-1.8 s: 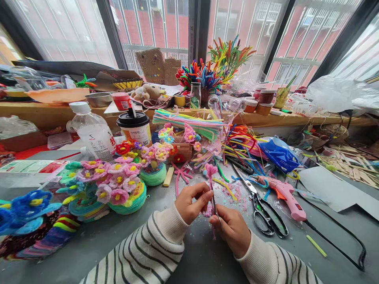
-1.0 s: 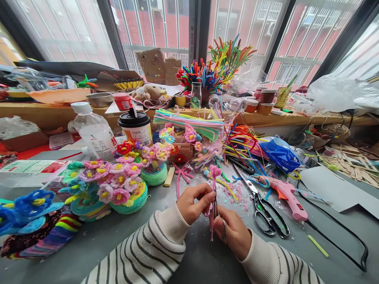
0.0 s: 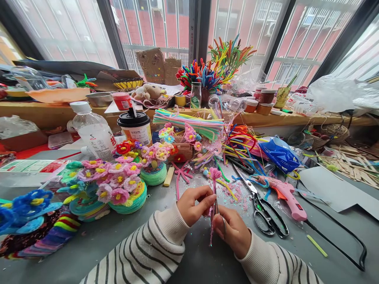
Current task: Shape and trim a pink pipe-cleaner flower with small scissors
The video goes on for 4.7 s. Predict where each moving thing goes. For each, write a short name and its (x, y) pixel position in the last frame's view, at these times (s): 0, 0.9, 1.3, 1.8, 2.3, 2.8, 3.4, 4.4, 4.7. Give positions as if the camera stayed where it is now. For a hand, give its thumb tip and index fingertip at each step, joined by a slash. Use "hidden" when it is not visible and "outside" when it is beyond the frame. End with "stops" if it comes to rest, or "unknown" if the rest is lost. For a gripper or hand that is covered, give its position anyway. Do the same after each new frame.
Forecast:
pink pipe-cleaner flower: (214, 180) (214, 180) (215, 180) (212, 180) (204, 185) (205, 185) (204, 183) stops
left hand: (217, 197)/(212, 209) (217, 197)/(211, 209) (217, 197)/(212, 209) (217, 196)/(210, 203) (204, 180)/(203, 174) (204, 180)/(202, 175) (202, 178)/(200, 174) (205, 180)/(202, 175) (202, 179)/(199, 174)
right hand: (214, 216)/(212, 227) (213, 214)/(212, 228) (216, 215)/(213, 229) (210, 216)/(214, 228) (204, 220)/(216, 233) (208, 224)/(215, 237) (207, 219)/(214, 236) (209, 219)/(214, 238) (207, 220)/(216, 236)

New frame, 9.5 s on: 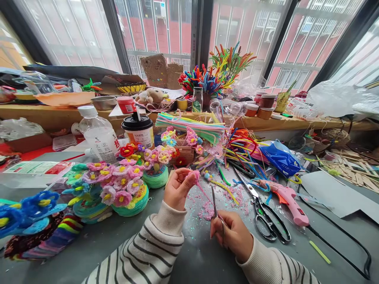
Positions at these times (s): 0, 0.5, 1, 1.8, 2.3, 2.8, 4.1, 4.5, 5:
pink pipe-cleaner flower: (197, 181) (196, 180) (191, 179) (206, 185) (201, 183) (200, 184) (215, 175) (214, 179) (215, 178)
small metal scissors: (215, 210) (211, 214) (213, 214) (220, 210) (212, 217) (207, 224) (217, 213) (217, 217) (217, 218)
left hand: (194, 176)/(189, 171) (195, 175)/(189, 170) (194, 174)/(188, 170) (207, 184)/(205, 178) (205, 183)/(197, 179) (206, 184)/(196, 177) (221, 200)/(214, 212) (221, 207)/(212, 218) (221, 208)/(208, 217)
right hand: (214, 219)/(211, 238) (208, 223)/(209, 242) (213, 230)/(209, 236) (207, 219)/(209, 225) (202, 234)/(217, 241) (196, 249)/(216, 251) (208, 220)/(219, 235) (213, 226)/(211, 235) (213, 227)/(216, 238)

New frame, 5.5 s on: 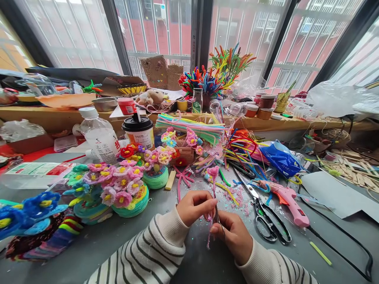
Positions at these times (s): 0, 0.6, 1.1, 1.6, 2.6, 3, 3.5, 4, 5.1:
left hand: (218, 201)/(212, 213) (221, 207)/(212, 216) (222, 207)/(214, 220) (222, 207)/(211, 222) (220, 202)/(213, 212) stops

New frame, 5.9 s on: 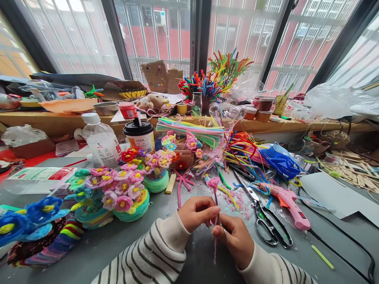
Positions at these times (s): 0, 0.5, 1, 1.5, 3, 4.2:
small metal scissors: (219, 220) (219, 221) (219, 219) (217, 219) (217, 219) (220, 210)
left hand: (222, 209)/(214, 219) (223, 212)/(215, 220) (221, 211)/(214, 220) (220, 206)/(212, 213) (219, 205)/(212, 214) (216, 197)/(215, 210)
right hand: (213, 227)/(214, 236) (215, 227)/(215, 239) (212, 224)/(219, 236) (210, 225)/(224, 235) (210, 227)/(225, 236) (218, 220)/(216, 235)

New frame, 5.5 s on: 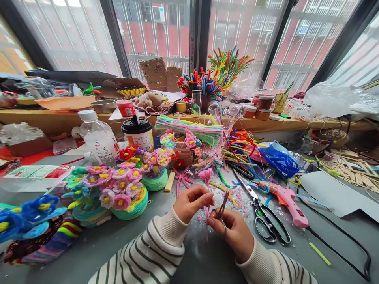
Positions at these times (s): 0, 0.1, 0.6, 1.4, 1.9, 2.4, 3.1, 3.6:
pink pipe-cleaner flower: (207, 181) (207, 180) (198, 177) (201, 180) (197, 177) (202, 182) (198, 179) (203, 182)
small metal scissors: (222, 209) (222, 209) (217, 213) (210, 224) (209, 221) (209, 225) (210, 220) (208, 225)
left hand: (214, 196)/(213, 204) (214, 195)/(213, 204) (205, 187)/(206, 194) (208, 190)/(207, 198) (202, 185)/(203, 185) (205, 188)/(204, 192) (202, 184)/(202, 188) (206, 188)/(203, 193)
right hand: (208, 219)/(211, 226) (208, 220)/(210, 226) (209, 223)/(212, 235) (203, 245)/(217, 247) (198, 238)/(221, 241) (204, 246)/(216, 250) (200, 235)/(223, 241) (201, 250)/(216, 252)

